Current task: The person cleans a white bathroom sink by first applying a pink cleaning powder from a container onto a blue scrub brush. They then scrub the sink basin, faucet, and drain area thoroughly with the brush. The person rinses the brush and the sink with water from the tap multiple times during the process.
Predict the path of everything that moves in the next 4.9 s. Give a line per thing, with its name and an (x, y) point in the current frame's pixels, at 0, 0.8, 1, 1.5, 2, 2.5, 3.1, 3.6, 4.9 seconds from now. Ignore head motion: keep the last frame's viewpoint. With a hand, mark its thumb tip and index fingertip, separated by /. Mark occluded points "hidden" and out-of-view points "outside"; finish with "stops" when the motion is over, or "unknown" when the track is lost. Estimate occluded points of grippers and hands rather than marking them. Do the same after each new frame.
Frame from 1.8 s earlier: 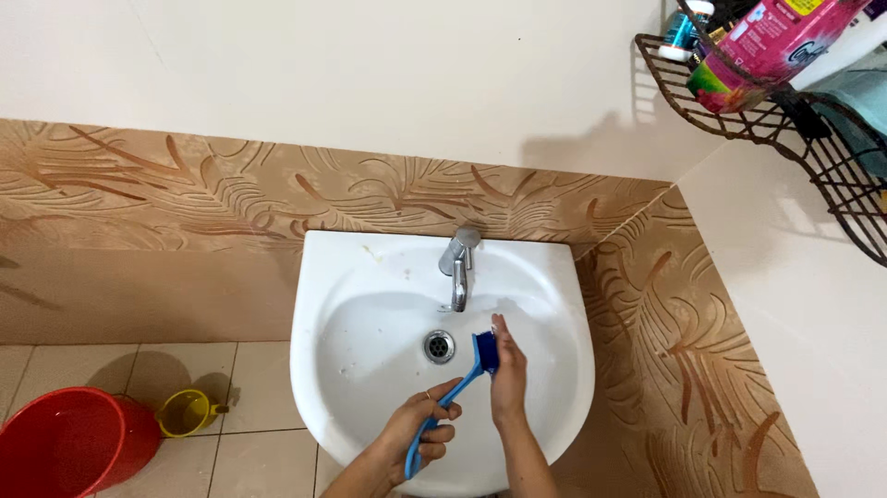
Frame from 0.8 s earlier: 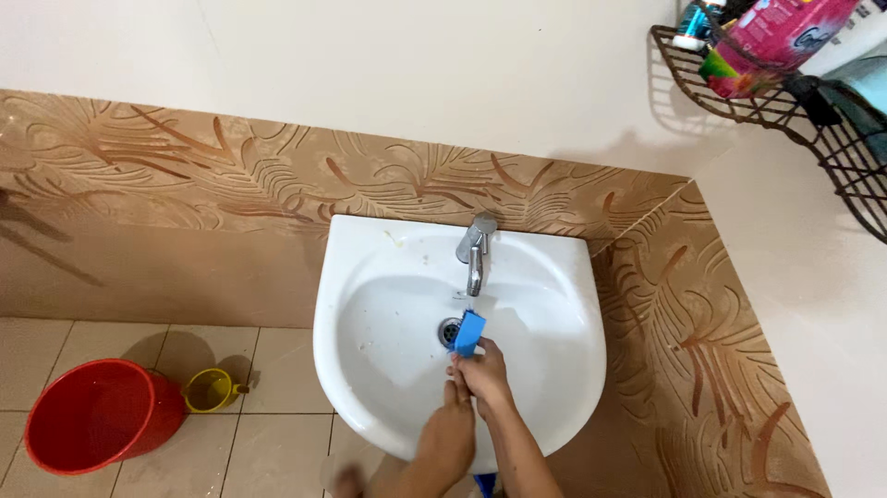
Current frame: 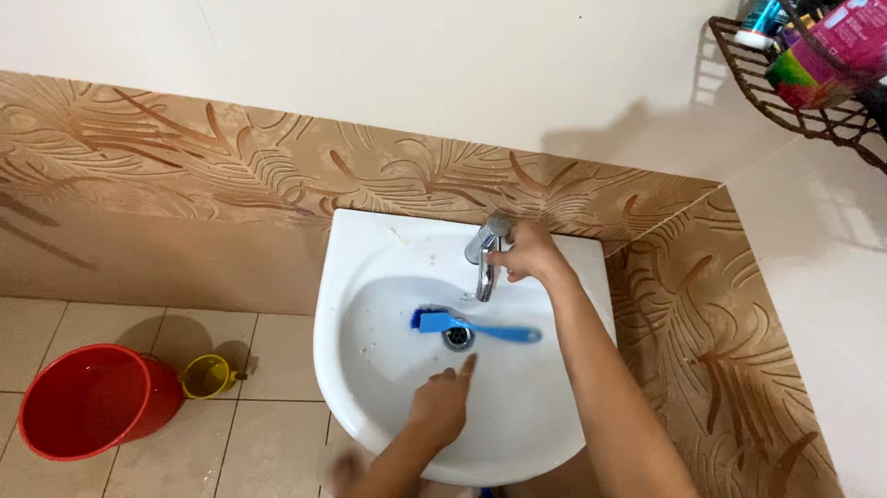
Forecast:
blue scrub brush: (475, 328) (475, 328) (494, 337) (519, 368) (485, 390) (491, 387) (540, 355) (572, 372) (581, 347)
left hand: (455, 400)/(466, 359) (460, 280)/(471, 257) (510, 258)/(516, 235) (358, 296)/(361, 253) (346, 293)/(315, 287) (344, 289)/(316, 283) stops
right hand: (489, 257)/(511, 248) (451, 317)/(452, 312) (451, 330)/(458, 314) (501, 389)/(487, 356) (461, 408)/(460, 408) (475, 416)/(468, 414) (498, 399)/(492, 400) (536, 417)/(535, 411) (564, 375)/(561, 375)

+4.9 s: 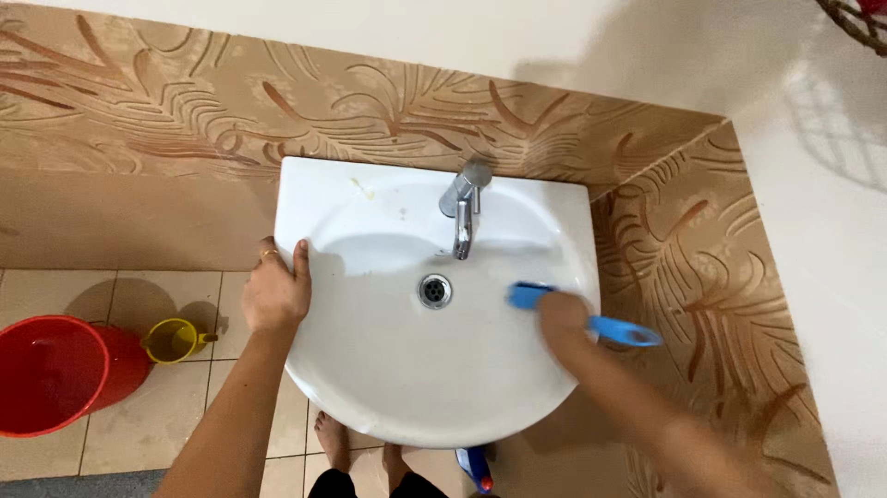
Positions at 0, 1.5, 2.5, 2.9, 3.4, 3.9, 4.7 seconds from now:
blue scrub brush: (582, 317) (533, 279) (470, 325) (550, 274) (536, 249) (610, 248) (623, 385)
left hand: (301, 248)/(270, 247) (304, 251)/(270, 248) (300, 268)/(301, 222) stops
right hand: (553, 331)/(549, 331) (516, 255)/(516, 258) (461, 299)/(463, 309) (532, 254)/(531, 266) (518, 227)/(522, 234) (578, 233)/(579, 225) (613, 363)/(613, 372)

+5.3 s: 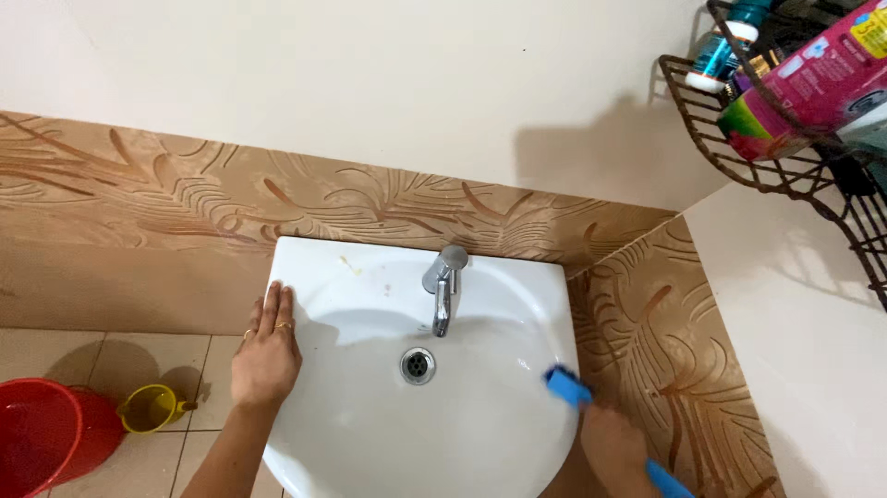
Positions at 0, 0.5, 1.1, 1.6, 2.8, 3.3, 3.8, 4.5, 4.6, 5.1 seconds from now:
blue scrub brush: (618, 440) (562, 358) (575, 344) (477, 353) (493, 383) (436, 374) (426, 331) (416, 333) (421, 344) (426, 335)
left hand: (284, 334)/(285, 293) (282, 335)/(283, 296) (283, 340)/(284, 295) (284, 340)/(287, 298) (290, 335)/(287, 296) (327, 335)/(324, 300) (436, 306)/(398, 273) (438, 309)/(420, 274) (438, 316)/(418, 274) (437, 310)/(413, 266)
right hand: (584, 401)/(595, 418) (531, 327)/(532, 334) (545, 317)/(545, 326) (467, 305)/(466, 333) (465, 345)/(479, 356) (423, 349)/(437, 345) (414, 349)/(435, 335) (400, 359)/(427, 322) (397, 355)/(424, 326) (398, 364)/(419, 337)

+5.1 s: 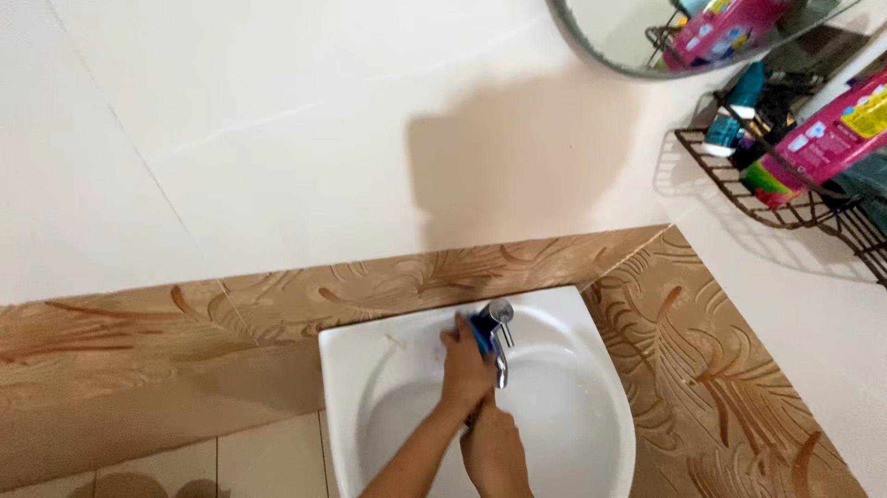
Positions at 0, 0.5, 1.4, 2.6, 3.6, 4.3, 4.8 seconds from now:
blue scrub brush: (489, 385) (527, 381) (568, 338) (559, 402) (430, 396) (475, 382) (426, 421)
left hand: (489, 356)/(453, 318) (474, 329)/(457, 322) (455, 291)/(475, 294) (500, 317)/(490, 317) (431, 351)/(413, 354) (313, 381)/(311, 382) (306, 368)/(326, 368)
right hand: (478, 422)/(487, 390) (537, 407)/(531, 401) (554, 324)/(574, 344) (543, 394)/(557, 409) (418, 398)/(410, 397) (461, 386)/(461, 408) (435, 422)/(442, 429)

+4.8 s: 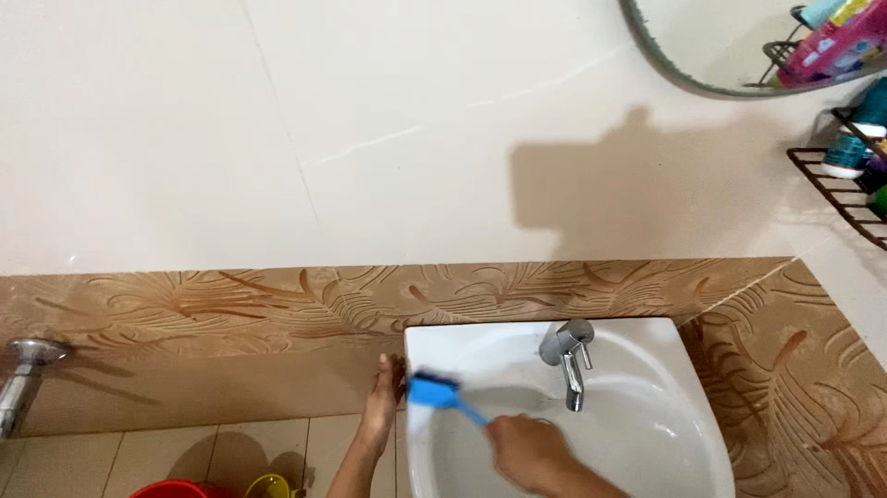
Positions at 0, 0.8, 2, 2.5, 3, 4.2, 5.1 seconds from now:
blue scrub brush: (485, 425) (479, 461) (485, 416) (463, 482) (481, 446) outside (500, 487)
left hand: (382, 355)/(399, 361) (363, 380)/(391, 374) (334, 409)/(361, 396) (394, 387)/(390, 384) (407, 400)/(398, 383) (425, 412)/(397, 377) (397, 453)/(401, 436)
right hand: (494, 427)/(500, 436) (490, 462)/(503, 470) (490, 432)/(504, 443) (482, 492)/outside (483, 448)/(494, 455) outside (506, 497)/(526, 491)

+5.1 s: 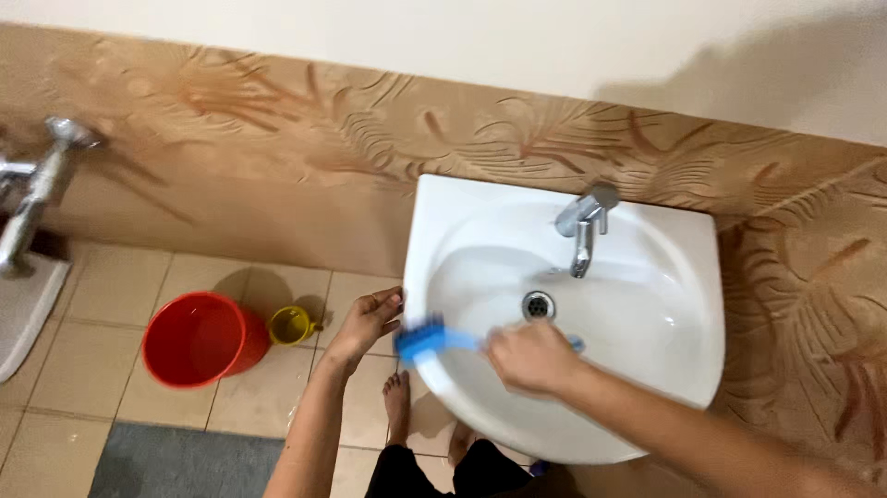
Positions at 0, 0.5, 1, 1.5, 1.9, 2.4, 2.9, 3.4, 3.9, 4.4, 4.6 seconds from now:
blue scrub brush: (485, 343) (542, 392) outside outside outside (760, 376) (670, 339) (661, 356) (684, 386) (677, 380) (559, 371)
left hand: (392, 301)/(399, 291) (340, 347)/(340, 332) (450, 380)/(445, 339) (452, 384)/(444, 361) (477, 392)/(466, 361) (512, 418)/(493, 376) (468, 367)/(450, 328) (474, 350)/(452, 308) (459, 332)/(449, 301) stops
right hand: (489, 352)/(511, 351) (522, 406)/(555, 400) outside outside outside (750, 380)/(774, 411) (646, 350)/(644, 352) (630, 364)/(630, 365) (592, 435)/(599, 447) (603, 391)/(602, 398) (546, 350)/(546, 359)

